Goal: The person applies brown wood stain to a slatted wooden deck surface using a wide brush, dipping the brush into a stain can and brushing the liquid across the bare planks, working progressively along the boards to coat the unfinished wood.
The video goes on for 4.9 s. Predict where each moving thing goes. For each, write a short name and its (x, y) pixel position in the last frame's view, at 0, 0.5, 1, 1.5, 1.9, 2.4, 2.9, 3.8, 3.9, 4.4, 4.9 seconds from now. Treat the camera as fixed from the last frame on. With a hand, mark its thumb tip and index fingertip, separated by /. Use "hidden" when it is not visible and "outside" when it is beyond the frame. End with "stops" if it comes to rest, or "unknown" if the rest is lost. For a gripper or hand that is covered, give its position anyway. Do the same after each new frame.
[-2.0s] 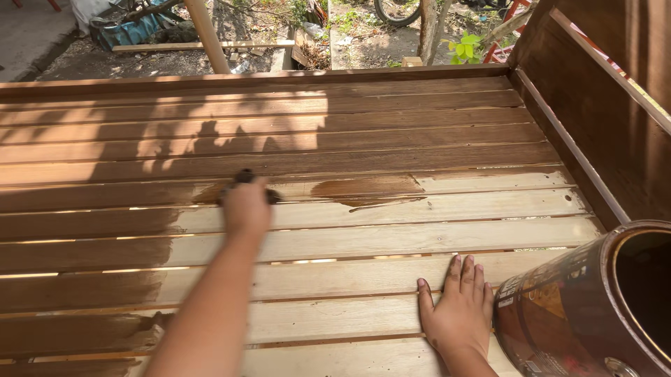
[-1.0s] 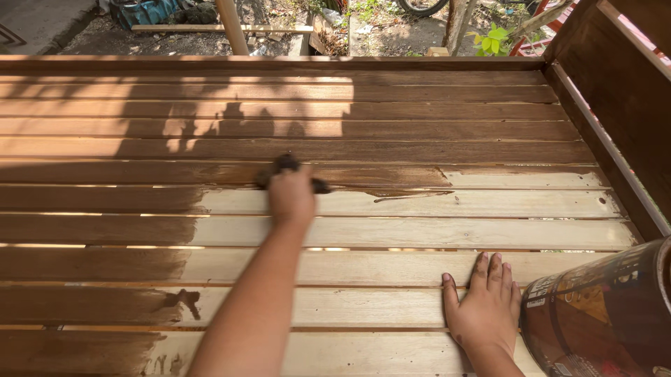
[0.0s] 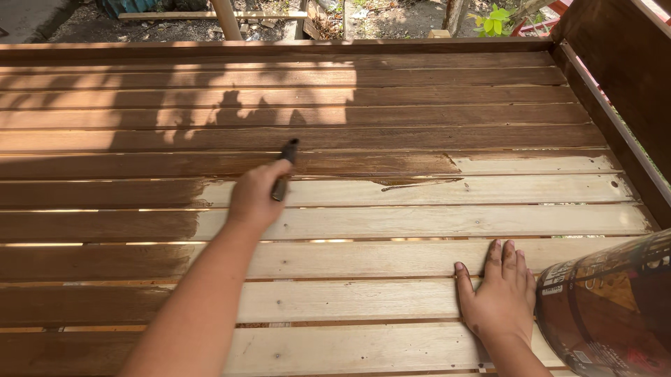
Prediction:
wide cloth-wrapped brush with yellow and black handle: (285, 170) (297, 179) (261, 175) (214, 175) (441, 179) (244, 166) (387, 153) (293, 156) (267, 161) (432, 155) (316, 158)
left hand: (276, 193)/(288, 176) (287, 201)/(300, 188) (271, 192)/(281, 178) (227, 194)/(234, 177) (458, 186)/(459, 188) (255, 160)/(238, 146) (397, 147)/(389, 139) (306, 149)/(303, 142) (279, 153)/(277, 148) (439, 151)/(435, 144) (326, 155)/(323, 146)

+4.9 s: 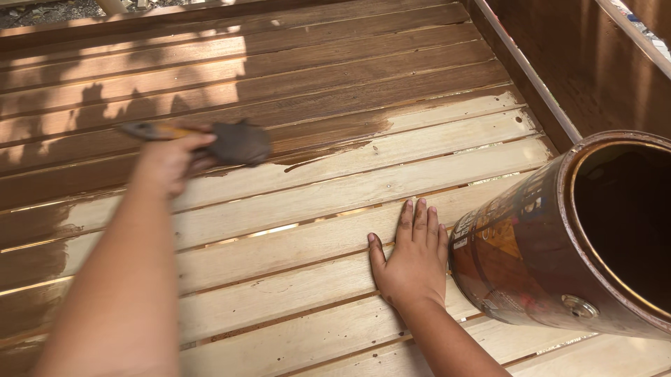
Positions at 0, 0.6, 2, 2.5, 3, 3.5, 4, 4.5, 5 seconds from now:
wide cloth-wrapped brush with yellow and black handle: (204, 139) (209, 142) outside outside (190, 139) (67, 150) (156, 140) (191, 130) (137, 138)
left hand: (216, 133)/(212, 123) (222, 140)/(211, 130) outside outside (193, 134)/(190, 137) (74, 140)/(50, 134) (163, 129)/(127, 122) (195, 119)/(167, 120) (147, 150)/(129, 145)

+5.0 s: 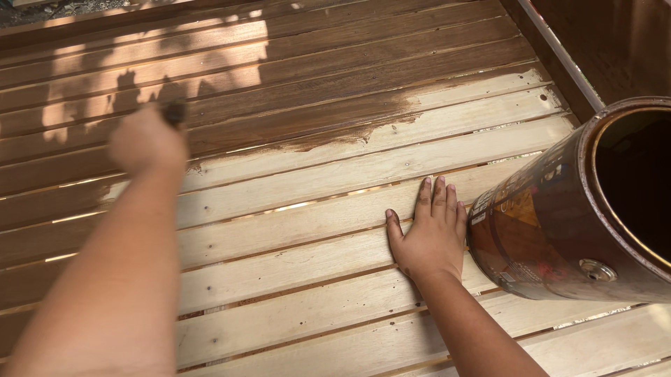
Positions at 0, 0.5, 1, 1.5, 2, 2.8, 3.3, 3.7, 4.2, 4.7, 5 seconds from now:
wide cloth-wrapped brush with yellow and black handle: (168, 117) (375, 109) (74, 163) (257, 152) outside (558, 205) (572, 153) (501, 165) (251, 183) (246, 162) (301, 141)
left hand: (177, 129)/(160, 124) (380, 92)/(368, 94) (78, 149)/(52, 143) (266, 138)/(252, 145) outside (560, 233)/(560, 217) (552, 112)/(557, 127) (441, 171)/(467, 164) (224, 187)/(241, 182) (254, 152)/(239, 145) (308, 138)/(300, 124)
right hand: (390, 211)/(431, 176) (390, 212)/(431, 178) (389, 210)/(430, 176) (385, 230)/(421, 196) (488, 314)/(547, 312) (562, 300)/outside (490, 330)/(535, 304) (427, 323)/(466, 282) (374, 263)/(407, 223) (358, 245)/(400, 207) (360, 245)/(400, 206)

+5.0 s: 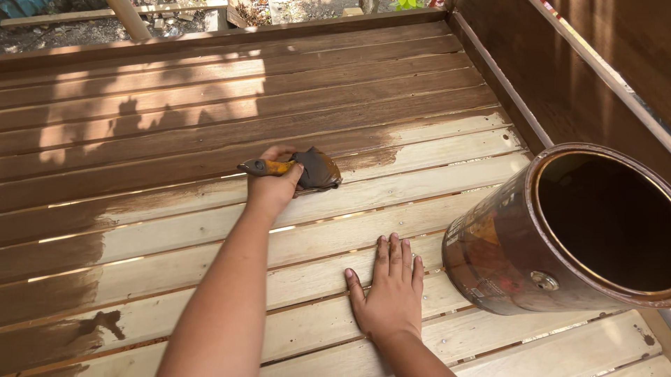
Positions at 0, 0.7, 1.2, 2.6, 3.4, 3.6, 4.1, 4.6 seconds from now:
wide cloth-wrapped brush with yellow and black handle: (294, 170) (230, 192) (131, 201) (110, 208) (154, 204) (212, 188) (271, 177) (339, 161)
left hand: (301, 167)/(293, 153) (246, 187)/(247, 199) (145, 196)/(135, 205) (126, 199)/(128, 188) (177, 200)/(176, 185) (225, 187)/(224, 172) (284, 175)/(283, 162) (351, 160)/(350, 152)

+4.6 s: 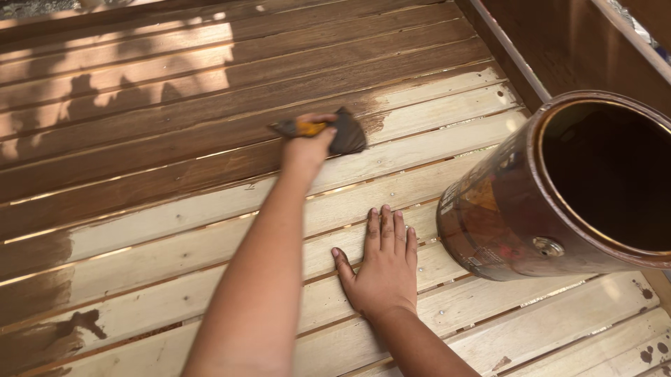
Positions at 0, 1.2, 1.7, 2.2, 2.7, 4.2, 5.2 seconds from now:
wide cloth-wrapped brush with yellow and black handle: (323, 131) (177, 174) (82, 193) (309, 145) (214, 145) (17, 219) outside
left hand: (336, 129)/(334, 120) (190, 180)/(193, 167) (97, 199)/(97, 185) (322, 160)/(328, 139) (226, 136)/(216, 127) (34, 223)/(31, 215) outside
right hand: (337, 249)/(379, 205) (339, 248)/(380, 205) (338, 247)/(379, 204) (341, 247)/(381, 206) (342, 245)/(381, 204) (342, 245)/(381, 203) (441, 270)/(443, 245)

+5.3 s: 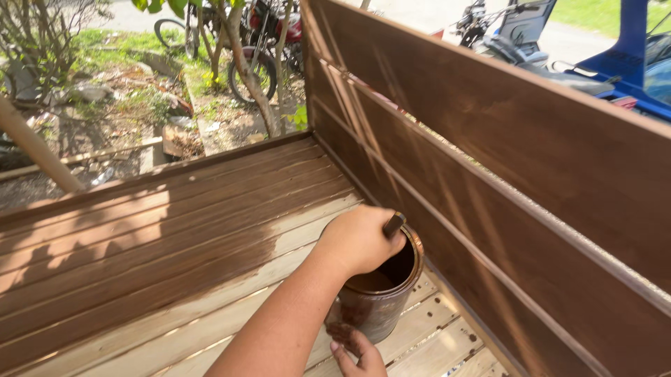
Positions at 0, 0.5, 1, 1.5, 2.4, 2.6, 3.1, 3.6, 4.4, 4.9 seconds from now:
wide cloth-wrapped brush with yellow and black handle: (392, 227) (387, 272) (377, 252) (305, 261) (55, 372) outside (268, 269) outside (151, 312) outside
left hand: (398, 240)/(391, 235) (374, 288)/(382, 280) (386, 263)/(385, 256) (288, 255)/(300, 250) (70, 351)/(60, 351) outside (265, 268)/(270, 268) (10, 372)/(9, 364) (164, 304)/(165, 296) (12, 372)/(15, 366)
right hand: (332, 341)/(334, 322) (347, 329)/(338, 317) (336, 345)/(337, 323) (317, 346)/(323, 318) (262, 355)/(285, 315) (258, 355)/(284, 315) (263, 357)/(286, 312) (257, 355)/(285, 312) (198, 375)/(256, 318) outside/(258, 318)

